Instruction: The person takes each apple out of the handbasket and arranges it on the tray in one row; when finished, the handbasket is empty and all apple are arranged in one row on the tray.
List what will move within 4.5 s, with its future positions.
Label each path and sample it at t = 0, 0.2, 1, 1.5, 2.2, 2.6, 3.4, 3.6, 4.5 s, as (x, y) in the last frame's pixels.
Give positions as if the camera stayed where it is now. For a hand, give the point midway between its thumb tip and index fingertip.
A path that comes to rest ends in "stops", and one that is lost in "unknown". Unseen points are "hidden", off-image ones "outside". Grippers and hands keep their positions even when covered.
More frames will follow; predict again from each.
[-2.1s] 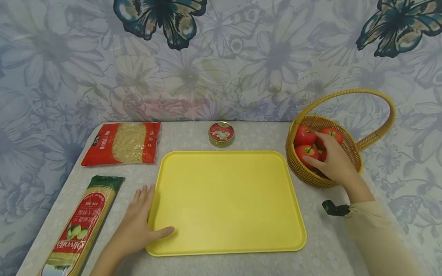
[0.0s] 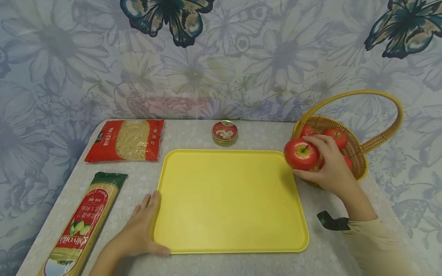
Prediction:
red apple: (301, 154) (277, 157) (187, 170) (174, 168) stops
red apple: (345, 163) (345, 163) (345, 163) (345, 163) (345, 163) (345, 163) (345, 163) (345, 163) (335, 165)
right hand: (292, 156) (269, 159) (177, 170) (164, 168) (167, 167) (192, 159) (314, 153) (329, 154) (324, 158)

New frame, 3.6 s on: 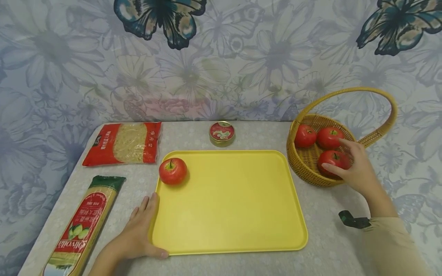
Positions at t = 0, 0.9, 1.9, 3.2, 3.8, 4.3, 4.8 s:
red apple: (333, 163) (331, 162) (332, 153) (219, 167) (205, 170) stops
right hand: (325, 152) (321, 155) (319, 149) (208, 168) (194, 171) stops

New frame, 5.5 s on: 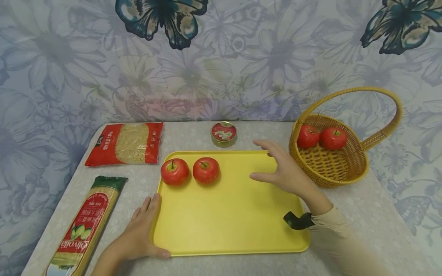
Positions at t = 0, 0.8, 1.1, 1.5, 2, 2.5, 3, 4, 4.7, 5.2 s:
red apple: (308, 136) (308, 136) (308, 136) (308, 136) (308, 136) (308, 139) (307, 144) (318, 150) (267, 161) (242, 171)
right hand: (246, 158) (305, 132) (300, 130) (298, 129) (297, 135) (296, 138) (296, 144) (305, 151) (256, 161) (233, 170)

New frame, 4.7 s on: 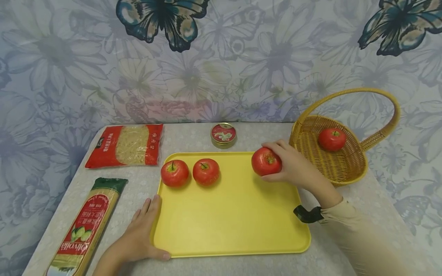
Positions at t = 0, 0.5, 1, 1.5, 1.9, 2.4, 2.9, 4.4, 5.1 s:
red apple: (267, 162) (242, 172) stops
right hand: (256, 162) (233, 171) (230, 170) (231, 169) (232, 170) (264, 160) (306, 141) (323, 136) (317, 141)

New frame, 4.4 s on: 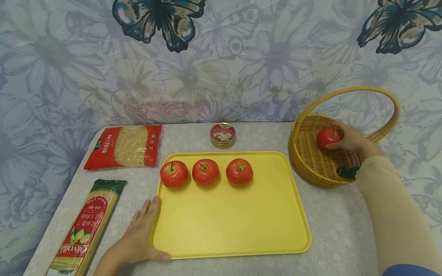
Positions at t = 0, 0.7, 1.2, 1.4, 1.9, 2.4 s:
red apple: (330, 139) (326, 142) (334, 140) (337, 143) (309, 154) (281, 168)
right hand: (322, 135) (317, 140) (323, 139) (324, 141) (298, 155) (272, 167)

